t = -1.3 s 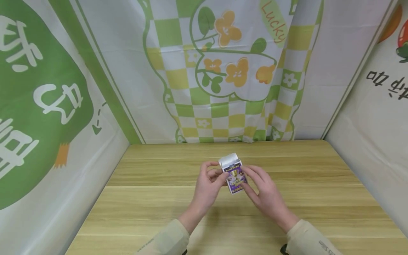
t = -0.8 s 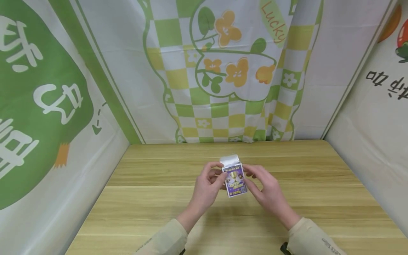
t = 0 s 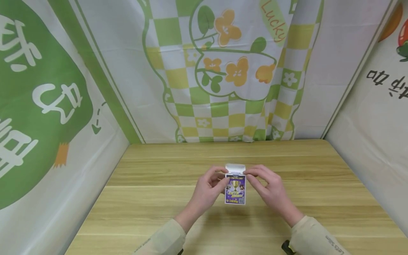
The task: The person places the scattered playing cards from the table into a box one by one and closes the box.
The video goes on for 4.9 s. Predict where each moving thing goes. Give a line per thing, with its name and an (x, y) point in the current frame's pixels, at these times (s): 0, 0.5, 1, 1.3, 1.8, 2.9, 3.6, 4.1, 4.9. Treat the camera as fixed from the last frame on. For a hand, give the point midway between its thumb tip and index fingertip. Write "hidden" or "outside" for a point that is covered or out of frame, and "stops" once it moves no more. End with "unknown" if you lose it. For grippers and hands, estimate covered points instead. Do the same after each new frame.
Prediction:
purple playing card box: (235, 188) (237, 191) (238, 194) (238, 195) (237, 195) (237, 196) (238, 196) (237, 198) (235, 199)
left hand: (223, 175) (225, 177) (226, 180) (228, 181) (226, 177) (227, 181) (229, 180) (227, 182) (225, 184)
right hand: (240, 174) (242, 174) (243, 169) (242, 172) (240, 174) (239, 179) (239, 179) (239, 182) (238, 185)

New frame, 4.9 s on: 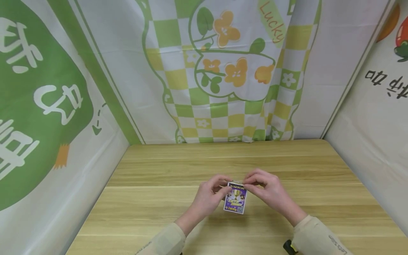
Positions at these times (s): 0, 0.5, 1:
purple playing card box: (235, 198) (234, 199) (233, 210)
left hand: (225, 184) (224, 185) (222, 196)
right hand: (238, 185) (235, 185) (232, 194)

